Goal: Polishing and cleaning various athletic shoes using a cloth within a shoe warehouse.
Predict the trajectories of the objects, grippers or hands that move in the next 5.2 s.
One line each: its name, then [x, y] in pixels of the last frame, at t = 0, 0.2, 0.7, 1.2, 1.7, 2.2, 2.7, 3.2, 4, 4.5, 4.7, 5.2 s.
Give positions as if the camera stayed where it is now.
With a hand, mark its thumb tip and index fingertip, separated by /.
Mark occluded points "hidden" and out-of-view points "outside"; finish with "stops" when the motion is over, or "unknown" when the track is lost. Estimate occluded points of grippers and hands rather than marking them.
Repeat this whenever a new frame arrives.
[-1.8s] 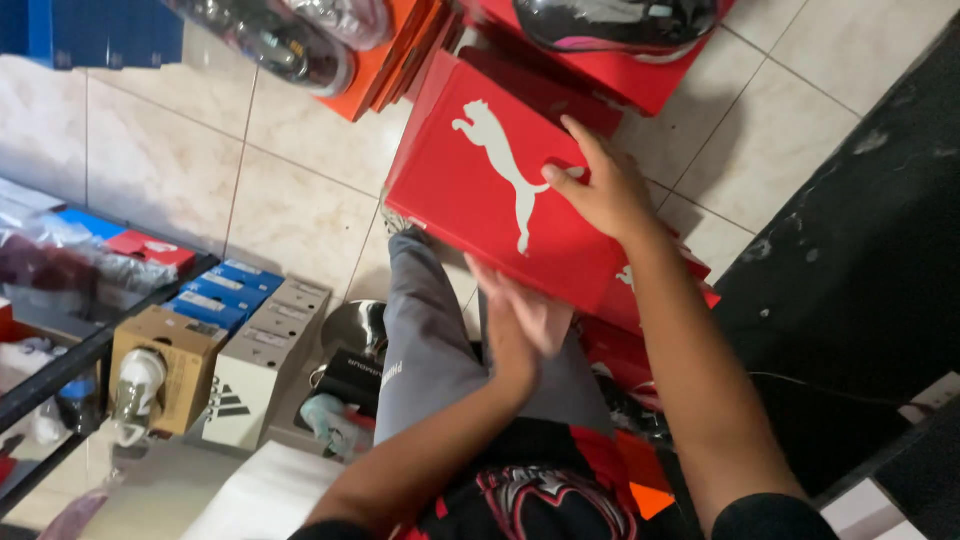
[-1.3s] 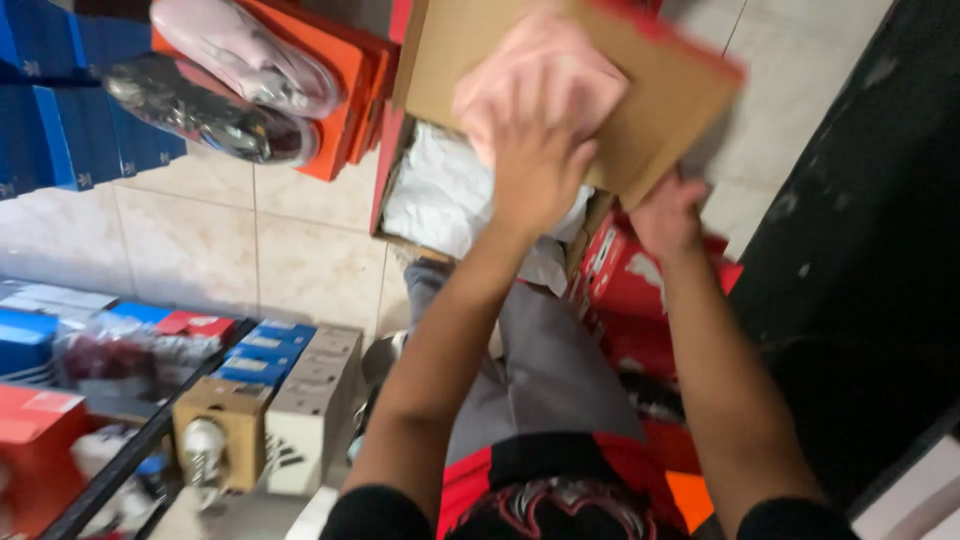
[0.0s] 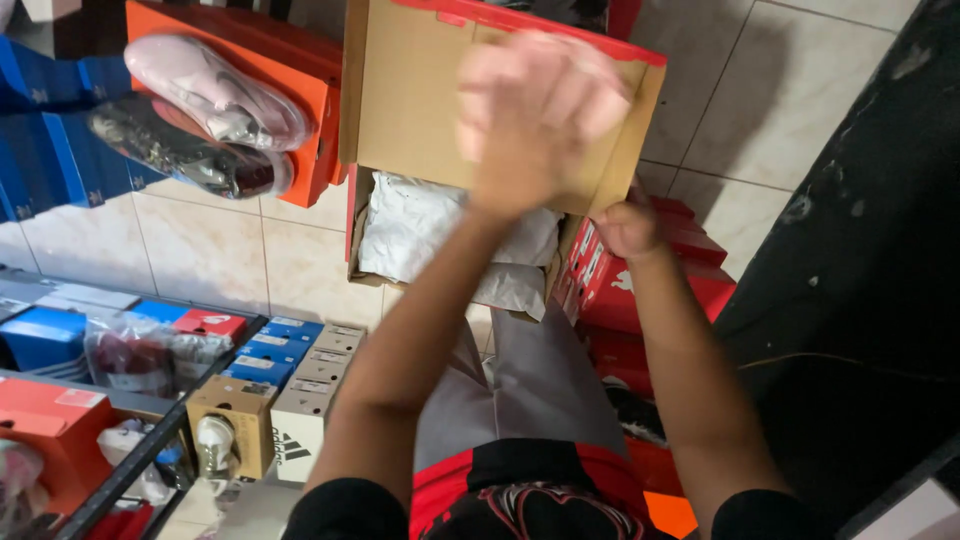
pink cloth: [543, 93] [410, 70] [465, 96] [537, 117] [580, 125] [604, 127] [499, 108] [464, 91] [346, 229] [334, 261] [298, 255] [571, 342]
red Puma shoebox with white logo: [477, 187] [482, 187] [473, 197] [445, 197] [486, 197] [504, 194] [515, 208] [512, 213] [510, 184] [463, 217] [436, 217] [688, 303]
left hand: [570, 138]/[589, 90] [453, 88]/[435, 36] [514, 123]/[503, 69] [564, 167]/[587, 105] [601, 155]/[629, 118] [639, 177]/[663, 120] [537, 147]/[543, 86] [491, 125]/[500, 62] [333, 216]/[345, 193] [375, 212]/[350, 174] [324, 207]/[323, 215] [585, 317]/[586, 273]
right hand: [600, 217]/[592, 167] [599, 220]/[596, 153] [596, 226]/[586, 177] [583, 220]/[576, 166] [625, 223]/[623, 164] [634, 233]/[632, 178] [626, 230]/[622, 177] [622, 241]/[630, 180] [622, 232]/[639, 181] [554, 223]/[580, 203] [521, 213]/[532, 186] [735, 314]/[730, 309]

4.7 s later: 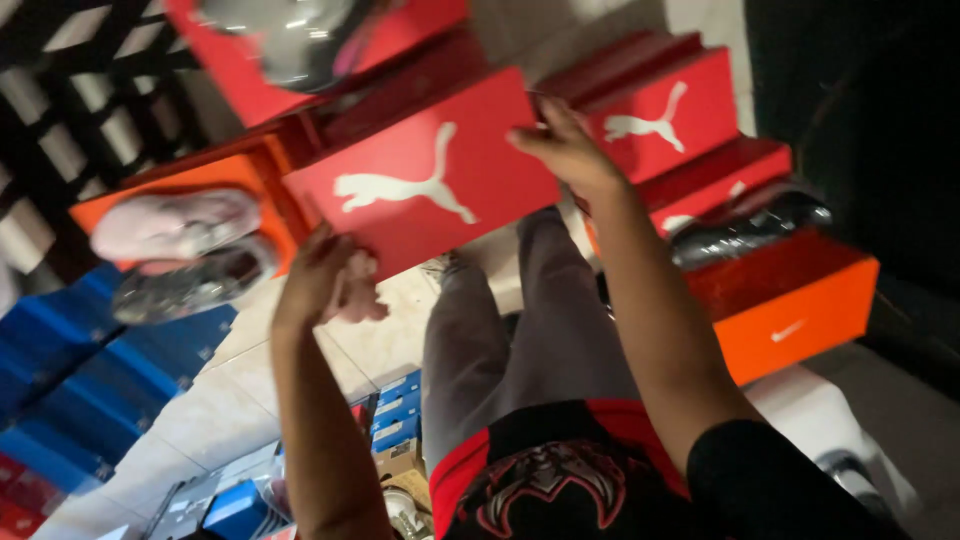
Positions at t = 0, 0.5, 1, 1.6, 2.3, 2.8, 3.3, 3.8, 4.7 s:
pink cloth: [357, 288] [641, 221] [677, 188] [693, 208] [593, 305] [451, 362] [395, 269] [404, 126] [469, 287]
red Puma shoebox with white logo: [420, 172] [710, 120] [740, 123] [746, 140] [766, 77] stops
plastic-wrapped black sneaker with orange stripe: [192, 282] [192, 282] [192, 282] [192, 282] [192, 282] [192, 282] [192, 282] [279, 160] [255, 324]
left hand: [351, 238]/[355, 244] [640, 190]/[616, 149] [699, 158]/[666, 139] [719, 173]/[666, 150] [524, 290]/[566, 269] [447, 394]/[396, 359] [363, 306]/[355, 280] [232, 185]/[211, 197] [173, 420]/[80, 340]
right hand: [511, 132]/[508, 102] [801, 84]/[793, 83] [780, 111]/[780, 88] [781, 132]/[780, 108] [656, 275]/[634, 283] [460, 374]/[444, 337] [391, 284]/[386, 233] [388, 128]/[417, 97] [435, 316]/[465, 204]

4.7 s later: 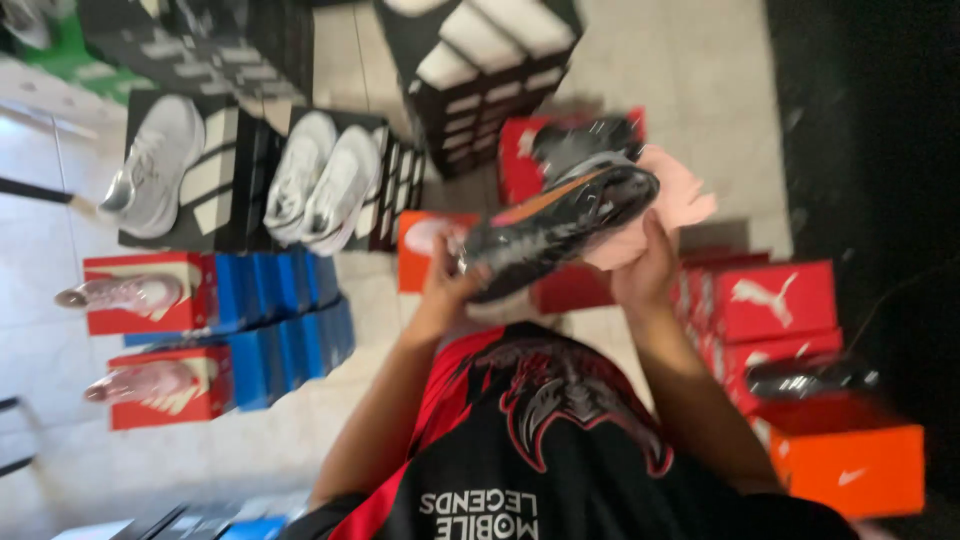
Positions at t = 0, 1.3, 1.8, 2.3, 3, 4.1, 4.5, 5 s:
pink cloth: [660, 202] [639, 293] [734, 256] [722, 377] [658, 397] [661, 345] [594, 293] [752, 175]
plastic-wrapped black sneaker with orange stripe: [555, 225] [571, 185] [638, 217] [616, 264] [587, 201] [596, 197] [592, 186] [606, 272]
left hand: [484, 269]/[459, 229] [569, 318]/[498, 230] [640, 367]/[570, 240] [609, 440]/[489, 272] [540, 290]/[551, 262] [590, 327]/[535, 227] [625, 348]/[584, 258] [562, 350]/[541, 255]
right hand: [652, 202]/[663, 180] [668, 325]/[633, 329] [713, 356]/[659, 242] [697, 396]/[723, 298] [624, 406]/[700, 350] [678, 394]/[667, 297] [570, 302]/[612, 248] [787, 192]/[703, 231]

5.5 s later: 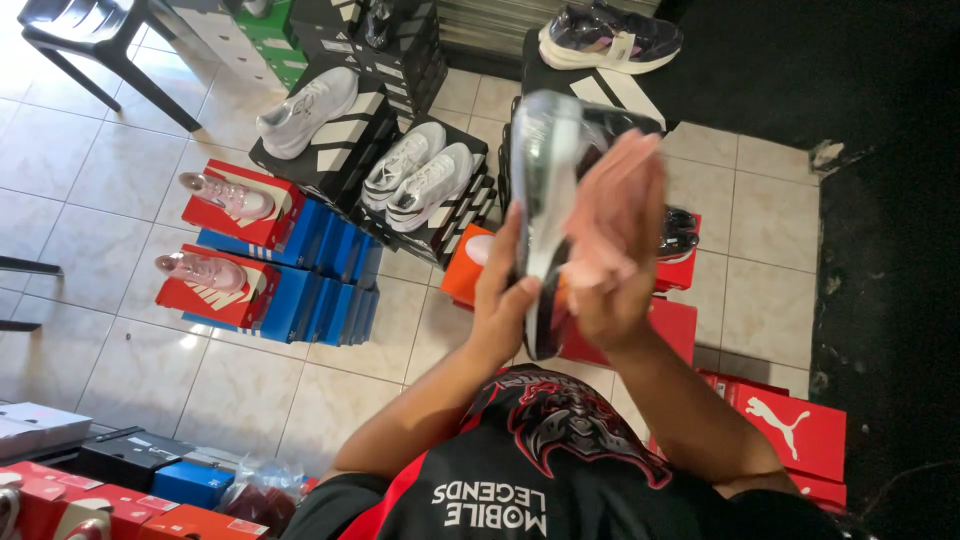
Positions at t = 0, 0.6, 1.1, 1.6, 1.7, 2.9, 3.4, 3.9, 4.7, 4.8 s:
pink cloth: [612, 210] [583, 202] [614, 242] [597, 251] [608, 223] [618, 264] [574, 259] [642, 186] [530, 307] [543, 322]
plastic-wrapped black sneaker with orange stripe: [562, 218] [564, 218] [536, 229] [526, 214] [541, 216] [556, 220] [515, 216] [547, 240] [540, 186] [538, 189]
left hand: [537, 278]/[514, 208] [535, 270]/[529, 211] [487, 244]/[511, 211] [471, 245]/[506, 231] [497, 243]/[514, 252] [556, 268]/[524, 201] [509, 243]/[497, 206] [529, 255]/[534, 225] [515, 178]/[537, 194] [506, 179]/[538, 189]
right hand: [586, 268]/[598, 210] [563, 259]/[562, 185] [604, 273]/[640, 186] [571, 289]/[623, 216] [573, 270]/[634, 189] [620, 265]/[615, 225] [578, 280]/[581, 211] [609, 230]/[623, 163] [519, 354]/[499, 311] [548, 356]/[519, 317]

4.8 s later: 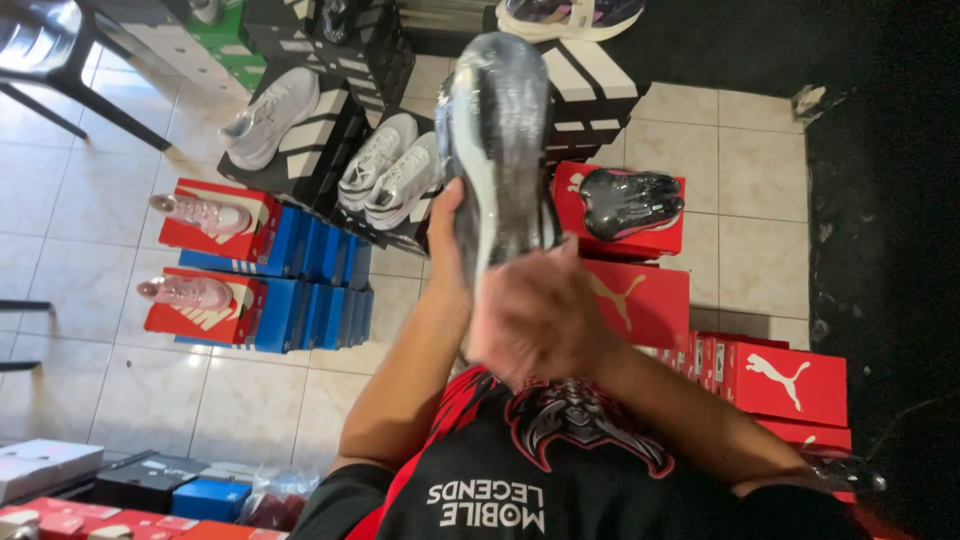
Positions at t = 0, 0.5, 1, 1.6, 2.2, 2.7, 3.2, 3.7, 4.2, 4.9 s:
pink cloth: [518, 312] [561, 255] [570, 250] [540, 305] [662, 463] outside [642, 496] [559, 456] [563, 452] [587, 485]
red Puma shoebox with white logo: [787, 382] [787, 382] [787, 382] [787, 382] [787, 382] [787, 382] [787, 382] [787, 382] [661, 421] [718, 462]
plastic-wrapped black sneaker with orange stripe: [499, 172] [529, 182] [537, 194] [538, 192] [693, 382] [712, 496] [659, 421] [624, 408] [625, 426] [625, 426]
left hand: [464, 167]/[500, 173] [492, 173]/[522, 192] [521, 205]/[497, 170] [503, 226]/[493, 201] [659, 415]/[648, 340] [711, 508]/[696, 457] [639, 430]/[651, 402] [611, 412]/[624, 393] [553, 397]/[554, 385] [596, 415]/[595, 405]
right hand: [526, 346]/[491, 310] [552, 285]/[549, 228] [559, 274]/[593, 212] [517, 332]/[536, 282] [650, 450]/[691, 415] outside [636, 500]/[646, 488] [559, 453]/[561, 441] [564, 448]/[569, 447] [587, 484]/[585, 481]

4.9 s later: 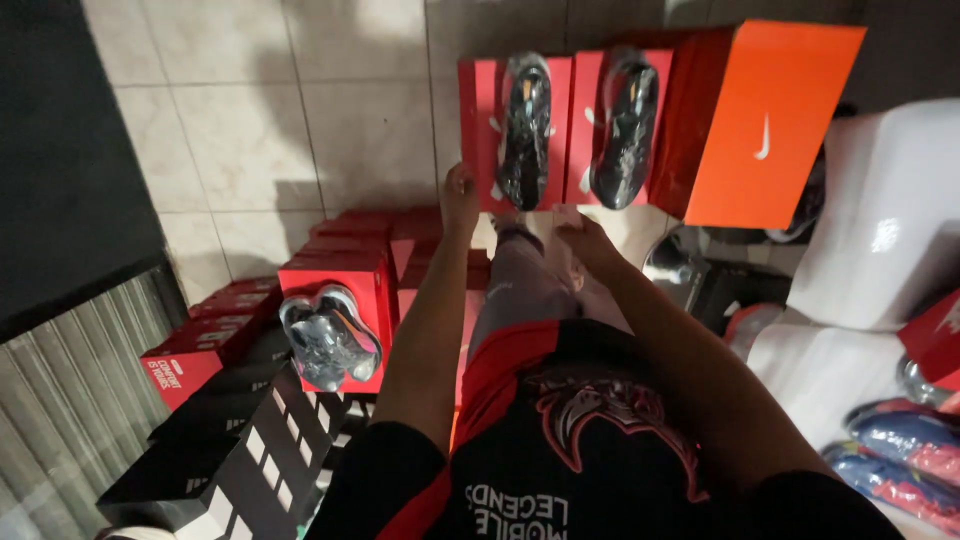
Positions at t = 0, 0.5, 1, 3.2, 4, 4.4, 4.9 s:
pink cloth: [567, 222] [682, 270] [686, 260] [284, 280] [106, 270] outside outside
red Puma shoebox with white logo: [513, 132] outside stops
plastic-wrapped pale pink sneaker: [320, 410] [320, 410] [320, 410] [255, 293] [12, 426] outside outside
left hand: [472, 179]/[465, 163] [470, 225]/[476, 215] [520, 301]/[512, 284] [265, 295]/[269, 295] [56, 405]/[45, 375] [34, 520]/[8, 486] [10, 531]/outside
right hand: [559, 230]/[566, 214] [687, 241]/[679, 234] [681, 251]/[692, 245] [258, 278]/[282, 267] [67, 274]/[72, 237] outside outside

